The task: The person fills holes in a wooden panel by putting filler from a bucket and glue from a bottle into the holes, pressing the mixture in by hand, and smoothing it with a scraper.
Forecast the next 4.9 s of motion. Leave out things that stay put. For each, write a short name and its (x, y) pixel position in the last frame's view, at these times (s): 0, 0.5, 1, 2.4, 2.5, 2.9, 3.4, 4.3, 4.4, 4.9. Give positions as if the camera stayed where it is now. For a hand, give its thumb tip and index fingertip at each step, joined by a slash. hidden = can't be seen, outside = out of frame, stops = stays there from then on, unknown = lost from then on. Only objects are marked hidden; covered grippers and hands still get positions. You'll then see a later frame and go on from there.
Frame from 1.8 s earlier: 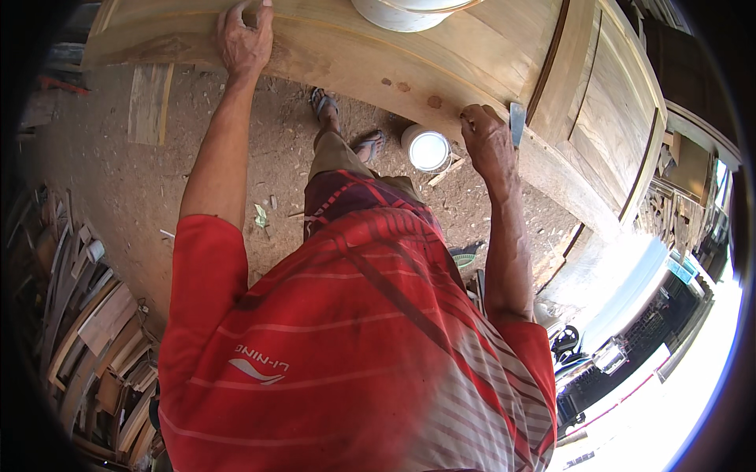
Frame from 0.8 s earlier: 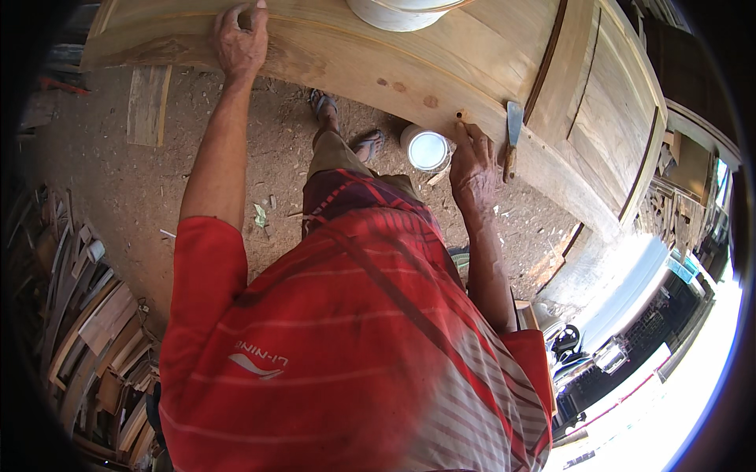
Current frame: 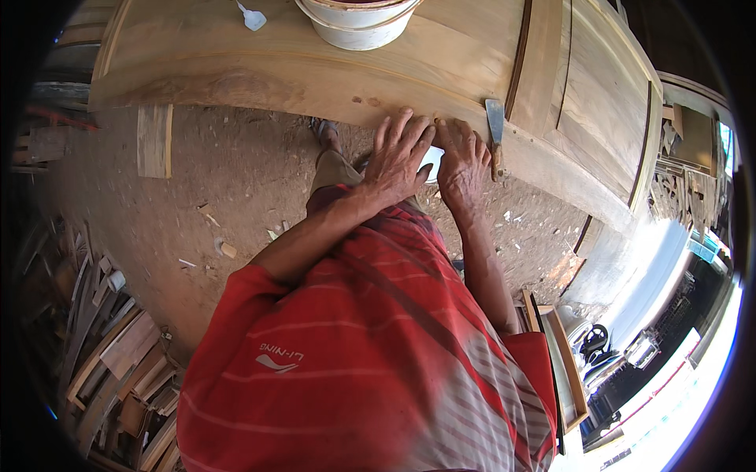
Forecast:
left hand: (430, 167)/(432, 131) (426, 156)/(434, 118) (428, 154)/(435, 117) (321, 170)/(315, 153) (355, 171)/(353, 148) (426, 169)/(432, 133) stops
right hand: (447, 152)/(444, 123) (450, 151)/(445, 121) (453, 153)/(445, 125) outside (437, 33)/(440, 35) (450, 125)/(452, 123) (444, 121)/(446, 118) (443, 123)/(445, 121) (442, 124)/(446, 120) (453, 163)/(452, 136)

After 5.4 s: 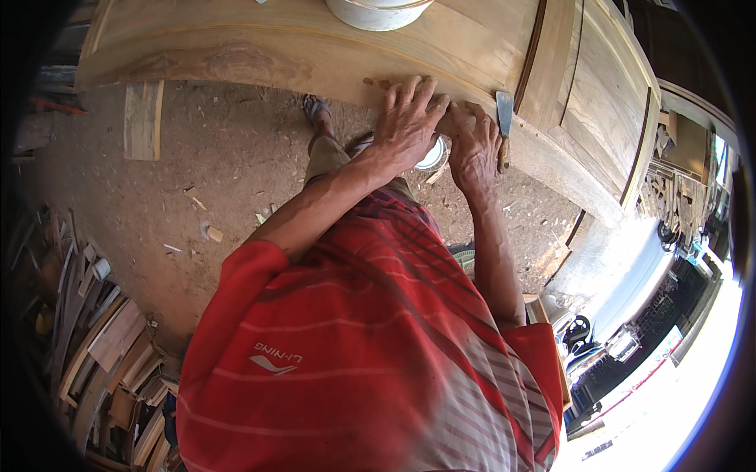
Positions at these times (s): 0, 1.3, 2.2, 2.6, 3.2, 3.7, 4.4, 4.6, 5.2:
left hand: (432, 132)/(444, 96) (434, 138)/(447, 106) (369, 147)/(369, 132) (402, 110)/(416, 114) (390, 122)/(400, 126) (348, 118)/(360, 121) (416, 127)/(433, 120) (415, 124)/(442, 118) (409, 113)/(444, 110)
right hand: (461, 137)/(455, 106) (465, 128)/(463, 98) outside outside (466, 104)/(468, 104) (466, 93)/(467, 94) (496, 146)/(493, 144) (494, 166)/(492, 163) (478, 174)/(476, 171)

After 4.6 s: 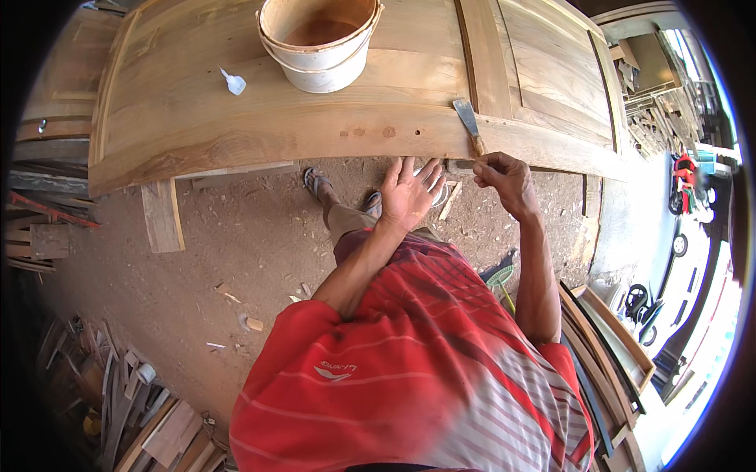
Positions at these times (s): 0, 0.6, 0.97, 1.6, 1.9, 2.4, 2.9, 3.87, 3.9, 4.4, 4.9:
metal scraper with wooden handle: (471, 126) (471, 126) (471, 126) (471, 126) (471, 126) (471, 126) (473, 134) (421, 171) (425, 171) (413, 188) (404, 270)
left hand: (397, 159)/(419, 146) (388, 152)/(419, 140) (390, 152)/(422, 141) (392, 155)/(418, 143) (386, 161)/(412, 151) (392, 147)/(419, 143) (352, 231)/(351, 227) (291, 273)/(288, 268) (290, 276)/(288, 271) (294, 296)/(292, 293) (381, 231)/(374, 213)
right hand: (477, 166)/(475, 166) (466, 180)/(465, 179) (458, 177)/(456, 177) (403, 82)/(407, 81) outside (486, 149)/(496, 132) (468, 148)/(475, 146) (414, 178)/(423, 165) (416, 178)/(426, 165) (413, 210)/(418, 194) (402, 281)/(407, 270)

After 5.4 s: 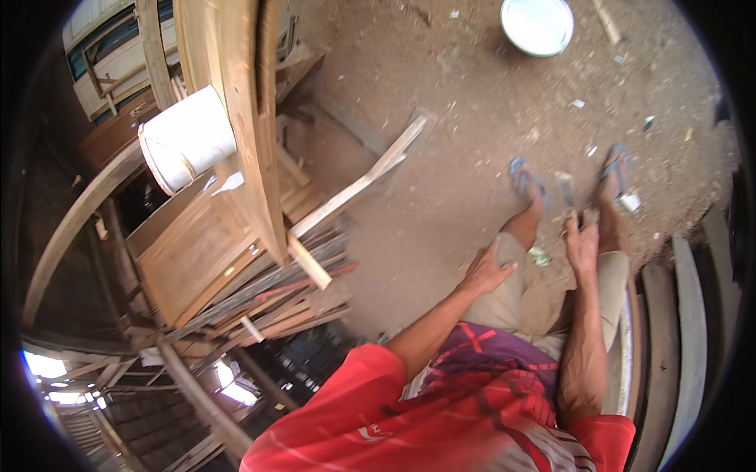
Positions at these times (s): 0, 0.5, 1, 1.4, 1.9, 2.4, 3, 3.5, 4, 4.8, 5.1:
metal scraper with wooden handle: (569, 204) (526, 201) (534, 199) (516, 166) (351, 90) (320, 76) (342, 70) (394, 109) (563, 211) (663, 229) (664, 231)
left hand: (510, 265)/(490, 235) (506, 247)/(488, 220) (512, 248)/(494, 222) (415, 196)/(401, 175) (259, 103)/(253, 99) (257, 110)/(248, 103) (258, 114)/(249, 106) (262, 114)/(250, 106) (262, 109)/(250, 102) (303, 129)/(298, 83) (292, 139)/(303, 88)
right hand: (565, 215)/(567, 216) (529, 216)/(534, 204) (533, 219)/(535, 210) (525, 199)/(530, 171) (373, 123)/(380, 96) (328, 90)/(337, 69) (370, 87)/(379, 64) (414, 124)/(427, 107) (578, 226)/(586, 218) (660, 248)/(662, 253) (663, 247)/(663, 254)

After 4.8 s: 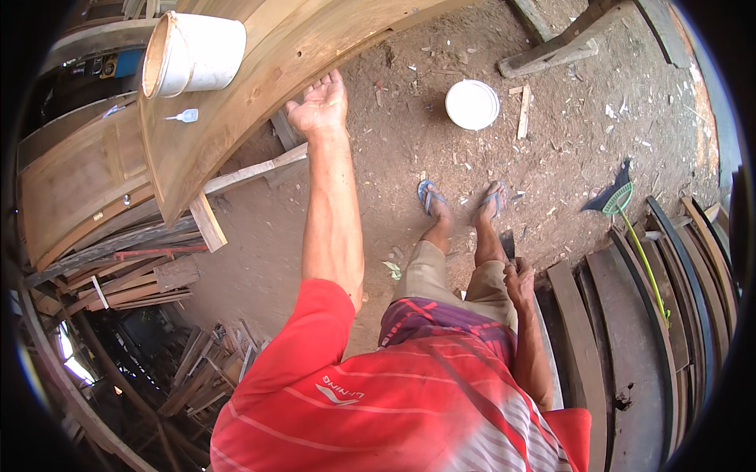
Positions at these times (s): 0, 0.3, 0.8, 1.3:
metal scraper with wooden handle: (510, 251) (511, 253) (511, 250) (510, 232)
left hand: (281, 103)/(299, 66) (271, 106)/(300, 72) (259, 116)/(281, 81) (245, 112)/(273, 88)
right hand: (507, 263)/(508, 268) (508, 263)/(508, 269) (510, 260)/(509, 261) (508, 242)/(507, 244)

